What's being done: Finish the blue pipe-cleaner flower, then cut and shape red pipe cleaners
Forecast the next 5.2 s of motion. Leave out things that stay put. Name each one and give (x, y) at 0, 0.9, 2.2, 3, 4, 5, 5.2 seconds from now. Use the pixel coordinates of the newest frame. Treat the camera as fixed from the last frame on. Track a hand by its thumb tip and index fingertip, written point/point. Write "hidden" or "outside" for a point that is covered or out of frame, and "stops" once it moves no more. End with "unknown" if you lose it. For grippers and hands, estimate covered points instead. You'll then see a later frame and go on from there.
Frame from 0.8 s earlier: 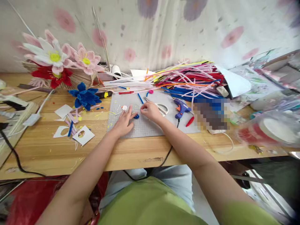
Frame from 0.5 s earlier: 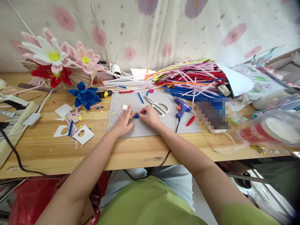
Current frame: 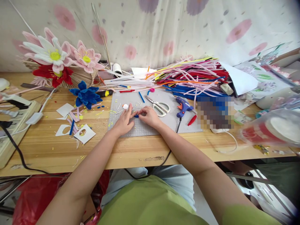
left hand: (132, 122)/(131, 102) (130, 121)/(132, 102) (128, 119)/(130, 100) (129, 121)/(135, 103) (137, 117)/(138, 104) (135, 116)/(136, 101) (135, 117)/(135, 100)
right hand: (140, 115)/(138, 115) (142, 115)/(138, 115) (143, 110)/(143, 111) (142, 113)/(142, 113) (147, 108)/(146, 109) (152, 103)/(153, 101) (150, 103)/(151, 100)

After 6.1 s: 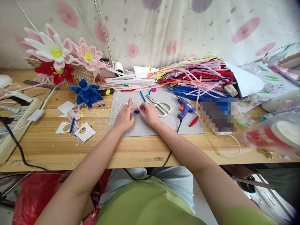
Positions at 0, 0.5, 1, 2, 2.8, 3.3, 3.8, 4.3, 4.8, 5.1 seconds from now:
left hand: (132, 115)/(132, 97) (131, 117)/(133, 98) (130, 118)/(134, 98) (127, 115)/(127, 96) stops
right hand: (140, 110)/(140, 108) (147, 106)/(144, 104) (147, 109)/(146, 110) (138, 105)/(140, 104) (139, 110)/(136, 110) (139, 112)/(135, 111) (138, 113)/(134, 112) (152, 114)/(151, 115) (153, 116)/(152, 116) (149, 111)/(149, 111)

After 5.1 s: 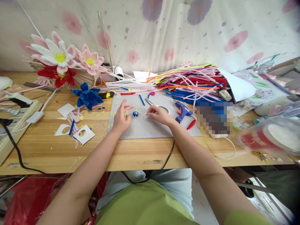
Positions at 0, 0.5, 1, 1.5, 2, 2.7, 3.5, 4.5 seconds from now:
left hand: (128, 115)/(127, 99) (136, 115)/(136, 110) (131, 115)/(130, 107) (131, 113)/(129, 105) (132, 115)/(132, 107) (132, 116)/(132, 107) (128, 119)/(132, 103) (131, 116)/(129, 105)
right hand: (148, 114)/(148, 114) (140, 114)/(141, 112) (145, 121)/(143, 119) (147, 118)/(144, 115) (146, 112)/(144, 113) (143, 118)/(134, 110) (147, 117)/(138, 106) (145, 119)/(135, 108)

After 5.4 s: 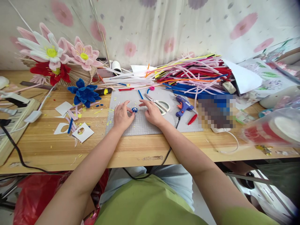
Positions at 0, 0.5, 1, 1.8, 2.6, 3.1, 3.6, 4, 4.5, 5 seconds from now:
right hand: (148, 112)/(139, 101) (148, 113)/(138, 102) (145, 116)/(133, 105) (153, 109)/(145, 105) (145, 113)/(136, 107) (139, 113)/(136, 105) (140, 113)/(136, 106) (140, 113)/(136, 106) (140, 112)/(136, 107) (143, 111)/(139, 104)

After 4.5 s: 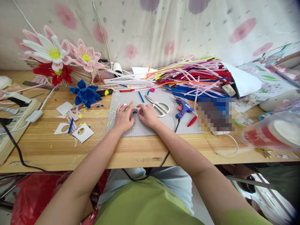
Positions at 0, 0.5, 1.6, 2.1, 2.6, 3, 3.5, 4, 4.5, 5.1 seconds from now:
thin white flower stamen: hidden hidden hidden (148, 107) (148, 109) (148, 111) (149, 111) stops
left hand: (131, 117)/(135, 101) (129, 117)/(133, 99) (131, 108)/(131, 101) (148, 112)/(148, 112) (146, 110)/(147, 110) (148, 111)/(147, 112) (149, 114)/(147, 115) (149, 113)/(147, 114) (149, 112)/(147, 113) (151, 114)/(149, 114)
right hand: (140, 114)/(136, 108) (143, 112)/(139, 105) (148, 111)/(146, 104) (149, 106)/(149, 102) (147, 108)/(148, 104) (149, 106)/(150, 102) (151, 109)/(150, 105) (150, 115)/(148, 111) (149, 113)/(149, 109) (148, 113)/(149, 109)

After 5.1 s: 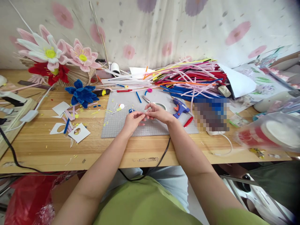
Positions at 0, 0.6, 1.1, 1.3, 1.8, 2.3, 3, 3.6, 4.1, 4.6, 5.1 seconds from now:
thin white flower stamen: (145, 114) (142, 113) (142, 112) (143, 112) (142, 111) (127, 107) (129, 107) (128, 109) (124, 104) (125, 105) (126, 107)
thin white flower stamen: hidden hidden hidden hidden (143, 110) (146, 105) (136, 105) (131, 108) hidden hidden hidden
left hand: (147, 114)/(145, 115) (146, 114)/(144, 114) (145, 114)/(143, 114) (144, 112)/(144, 113) (143, 112)/(142, 112) (126, 108)/(124, 109) (131, 109)/(128, 110) (131, 110)/(128, 111) (124, 105)/(122, 107) (125, 105)/(123, 107) (127, 107)/(125, 109)
right hand: (144, 113)/(145, 110) (142, 112)/(144, 113) (142, 113)/(144, 113) (143, 111)/(145, 112) (142, 110)/(144, 111) (149, 106)/(149, 106) (137, 105)/(137, 103) (131, 108)/(131, 105) (136, 111)/(129, 102) (137, 112)/(128, 106) (138, 111)/(130, 104)

